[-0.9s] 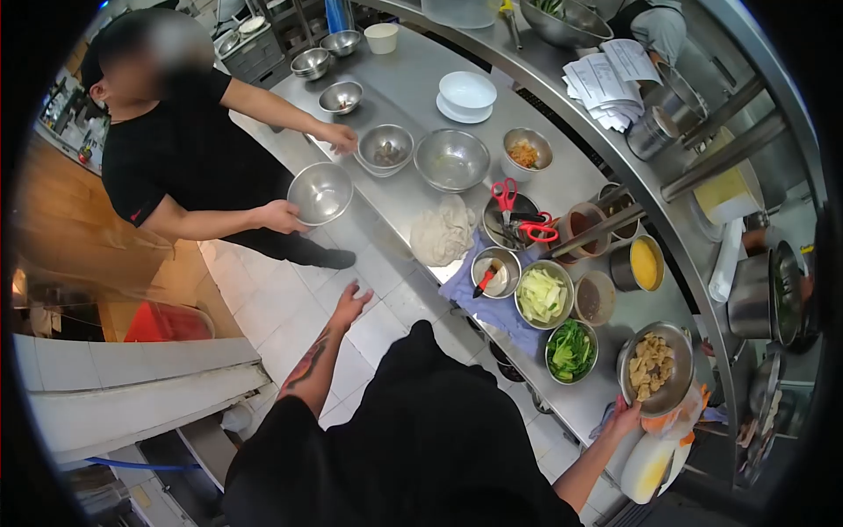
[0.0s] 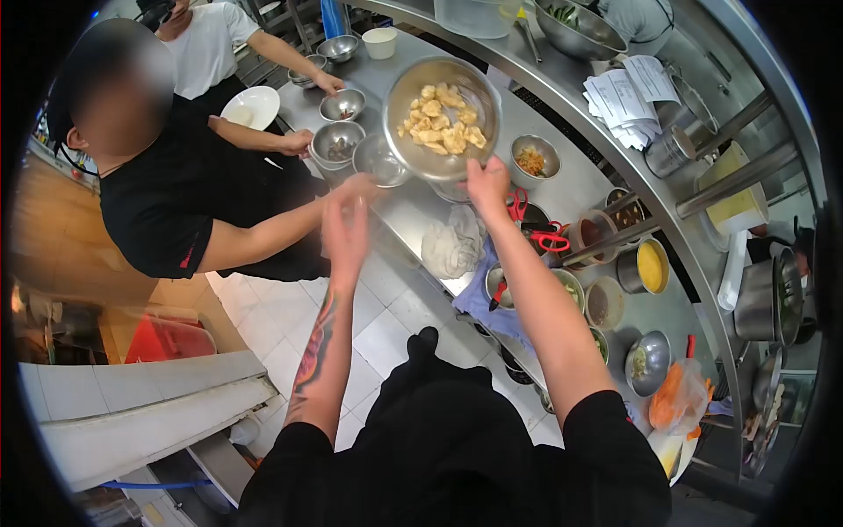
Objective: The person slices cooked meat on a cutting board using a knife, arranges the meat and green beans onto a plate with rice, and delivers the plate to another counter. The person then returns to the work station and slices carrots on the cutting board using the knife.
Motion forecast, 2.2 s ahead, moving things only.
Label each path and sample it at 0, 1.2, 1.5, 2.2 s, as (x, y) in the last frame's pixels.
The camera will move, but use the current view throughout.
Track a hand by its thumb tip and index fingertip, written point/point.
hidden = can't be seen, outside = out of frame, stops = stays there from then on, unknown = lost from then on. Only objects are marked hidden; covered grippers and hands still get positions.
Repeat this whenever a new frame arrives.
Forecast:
large steel mixing bowl: (443, 119) (574, 324) (644, 401) (655, 366)
golden fried food pieces: (443, 120) (404, 163) stops
left hand: (365, 197)/(356, 188) (407, 146)/(401, 134) (404, 228)/(405, 218) (496, 409)/(499, 398)
right hand: (470, 156)/(468, 160) (577, 370)/(575, 365) (618, 425)/(614, 421) (643, 401)/(634, 400)

